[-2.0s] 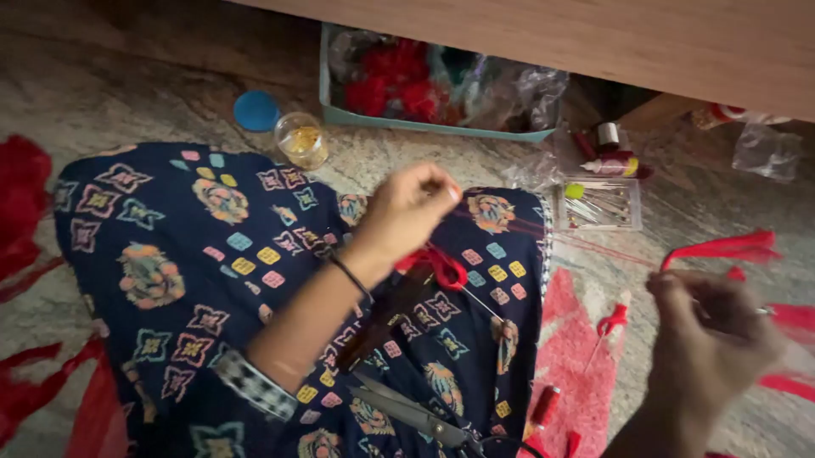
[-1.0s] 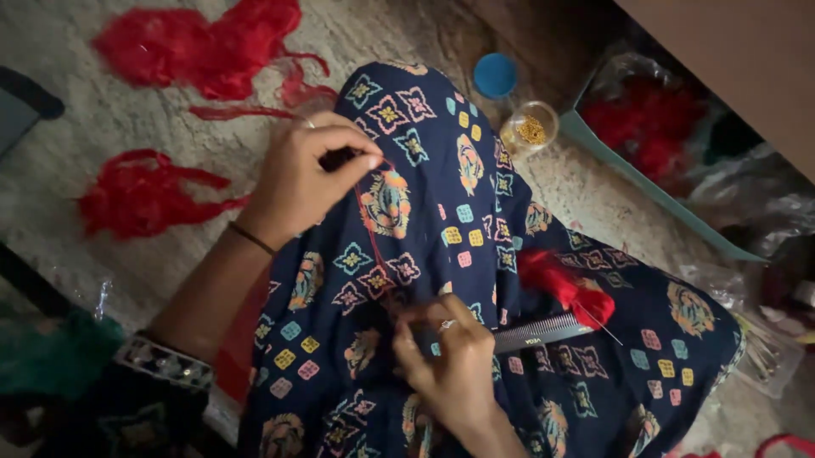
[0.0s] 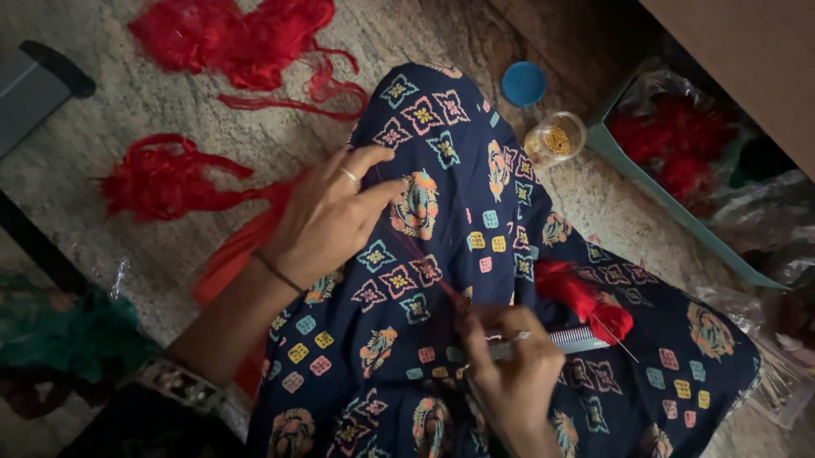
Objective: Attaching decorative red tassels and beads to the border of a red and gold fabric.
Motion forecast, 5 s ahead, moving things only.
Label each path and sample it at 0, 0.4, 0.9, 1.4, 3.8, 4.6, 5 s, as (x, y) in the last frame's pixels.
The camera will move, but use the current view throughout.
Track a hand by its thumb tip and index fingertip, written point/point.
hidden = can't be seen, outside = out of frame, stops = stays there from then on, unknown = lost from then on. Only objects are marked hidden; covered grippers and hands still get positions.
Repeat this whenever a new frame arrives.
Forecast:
needle with red thread: (420, 252) (469, 235) (482, 223) (472, 218) (507, 216) (506, 192) (505, 193)
black-handled metal scissors: (484, 413) (484, 413) (484, 413) (484, 413) (549, 379) (448, 285) (437, 289)
left hand: (384, 201)/(401, 182) (416, 205)/(416, 202) (396, 191)/(394, 189) (375, 171)/(376, 167) (448, 180)/(437, 164) (458, 163)/(441, 143) (453, 162)/(439, 125)
right hand: (475, 318)/(480, 318) (551, 258)/(552, 256) (576, 255)/(572, 252) (590, 271)/(594, 273) (542, 448)/(562, 414) (447, 329)/(448, 352) (424, 323)/(421, 344)

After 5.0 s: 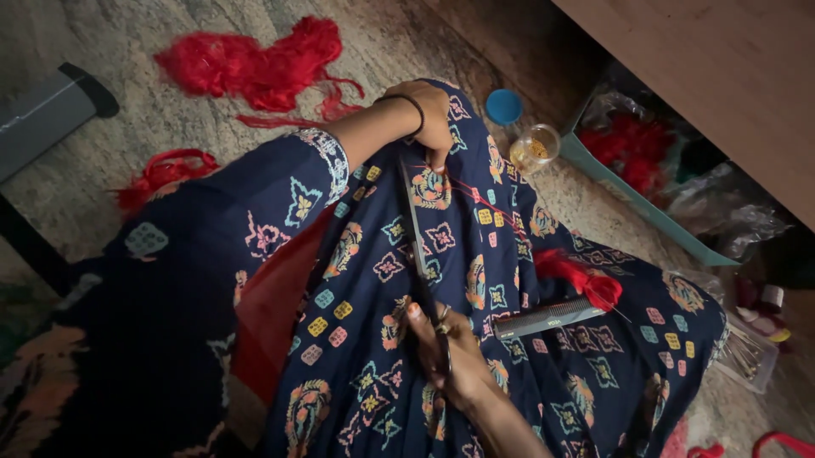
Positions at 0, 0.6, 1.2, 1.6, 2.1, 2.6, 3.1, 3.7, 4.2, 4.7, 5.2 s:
needle with red thread: (479, 196) (475, 195) (473, 192) (469, 190) (468, 190) (477, 194) (477, 193) (471, 190) (461, 184) stops
black-handled metal scissors: (424, 280) (443, 281) (401, 271) (391, 263) (398, 303) (504, 372) stops
left hand: (433, 171)/(419, 141) (431, 171)/(418, 137) (427, 167)/(416, 140) (425, 165)/(415, 145) (426, 168)/(412, 142) (440, 192)/(436, 180) (418, 182)/(414, 184) (406, 168)/(400, 166) (385, 151)/(385, 148) (388, 168)/(390, 162) (386, 179)/(390, 158)
right hand: (414, 307)/(412, 330) (443, 327)/(440, 340) (389, 301)/(383, 325) (377, 298)/(379, 326) (396, 345)/(389, 352) (525, 434)/(519, 398) (519, 428)/(523, 397) (514, 428)/(521, 390) stops

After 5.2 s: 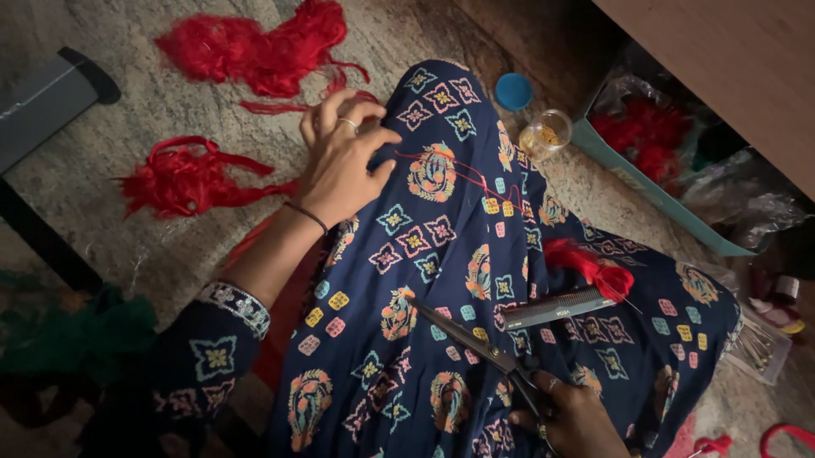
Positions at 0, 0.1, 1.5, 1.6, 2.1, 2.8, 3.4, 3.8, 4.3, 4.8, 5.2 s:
needle with red thread: (466, 173) (465, 173) (467, 169) (465, 169) (463, 171) (419, 150) (389, 138) (378, 134) (393, 145) (400, 182) (403, 182)
black-handled metal scissors: (502, 361) (501, 361) (502, 360) (502, 360) (503, 363) (493, 368) (481, 362) stops
left hand: (389, 165)/(393, 143) (389, 162)/(388, 150) (396, 146)/(395, 137) (396, 144)/(394, 140) (395, 140)/(394, 123) (325, 113)/(323, 110) (286, 108)/(284, 105) (273, 105)/(274, 103) (275, 104)/(276, 100) (325, 97)/(319, 90) (317, 94)/(313, 88)
right hand: (511, 416)/(521, 384) (512, 416)/(520, 382) (511, 414)/(525, 383) (512, 414)/(523, 382) (512, 419)/(521, 383) (539, 428)/(528, 386) (471, 179)/(474, 173) (470, 180)/(473, 177) (499, 200)/(498, 201) (491, 204)/(490, 197) (538, 182)/(543, 160)

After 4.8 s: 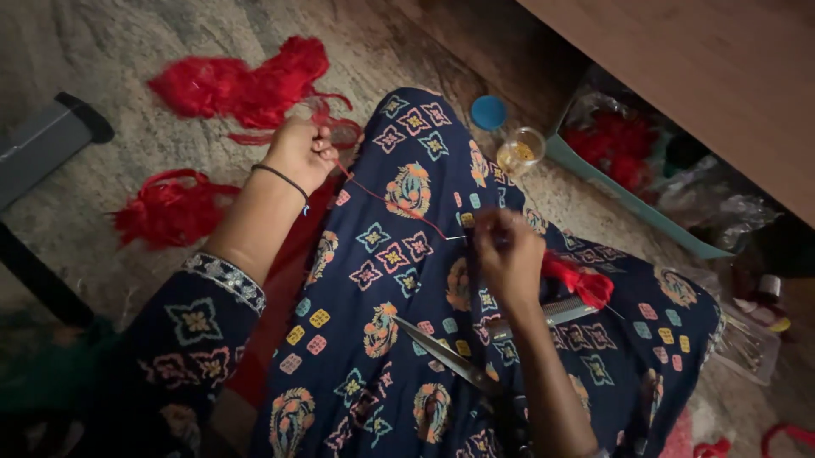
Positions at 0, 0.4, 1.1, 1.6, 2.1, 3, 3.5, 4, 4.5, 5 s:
needle with red thread: (395, 205) (398, 205) (481, 169) (648, 243) (682, 219) (758, 168) (753, 173) (794, 177) (771, 123) (757, 107)
left hand: (318, 129)/(311, 123) (310, 127)/(306, 121) (375, 75)/(377, 78) (564, 203)/(560, 206) (550, 123)/(544, 109) (730, 145)/(739, 159) (736, 153)/(743, 164) (795, 158)/(789, 159) (759, 95)/(736, 99) (814, 51)/(807, 64)
right hand: (481, 224)/(479, 217) (525, 200)/(528, 178) (548, 230)/(544, 232) (752, 240)/(759, 243) (656, 251)/(652, 247) (767, 178)/(773, 170) (766, 186)/(771, 180) (791, 169)/(794, 158) outside (769, 110)/(786, 103)

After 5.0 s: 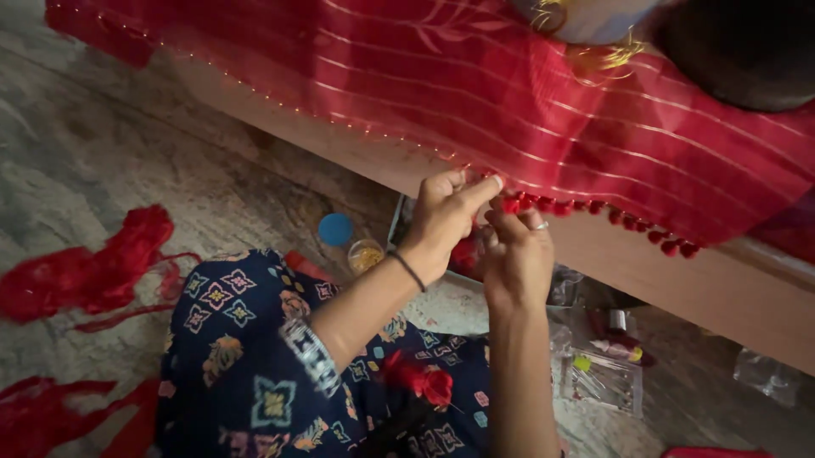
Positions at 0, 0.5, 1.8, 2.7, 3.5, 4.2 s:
needle with red thread: (494, 207) (488, 197) (508, 216) (498, 261) (480, 275) (492, 210)
left hand: (495, 178)/(498, 185) (485, 170)/(485, 178) (499, 179)/(492, 193) (496, 206)/(498, 215) (494, 197)/(495, 197) (472, 249)/(460, 241)
right hand: (502, 209)/(512, 201) (492, 208)/(498, 200) (518, 217)/(530, 214) (512, 293)/(504, 296) (470, 338)/(464, 340) (510, 235)/(508, 226)

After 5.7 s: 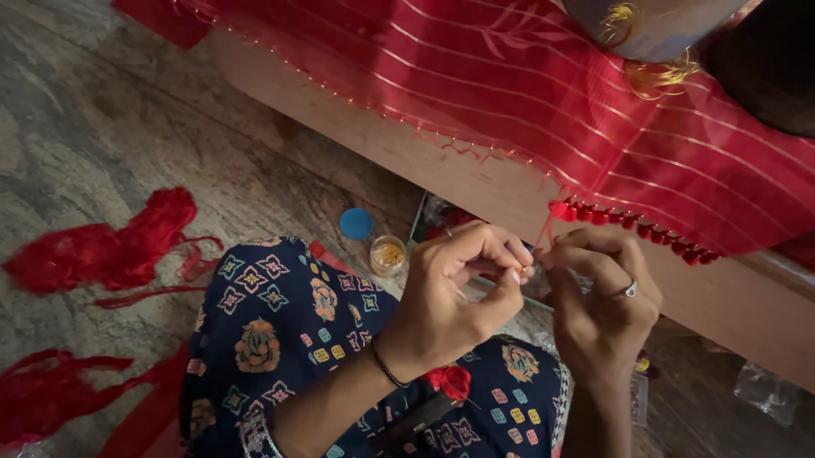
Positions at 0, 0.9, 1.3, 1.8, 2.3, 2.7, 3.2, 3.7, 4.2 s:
needle with red thread: (544, 232) (557, 244) (507, 282) (533, 198) (531, 185) (528, 193) (562, 203) (597, 215) (598, 188)
red and gold striped fabric: (548, 102) (548, 102) (571, 107) (561, 100) (555, 108) (559, 107) (584, 110) (583, 111) (581, 99)
left hand: (519, 277)/(512, 274) (515, 265)/(522, 264) (544, 208)/(546, 209) (516, 209)/(514, 215) (524, 198)/(520, 209) (534, 211)/(530, 222) (593, 171)/(562, 214) (597, 218)/(593, 212) (589, 190)/(595, 190)
right hand: (551, 264)/(555, 253) (557, 311)/(565, 311) (458, 365)/(457, 364) (560, 214)/(553, 200) (552, 228)/(560, 221) (558, 230)/(564, 222) (553, 233)/(557, 225) (613, 215)/(604, 214) (600, 198)/(609, 189)

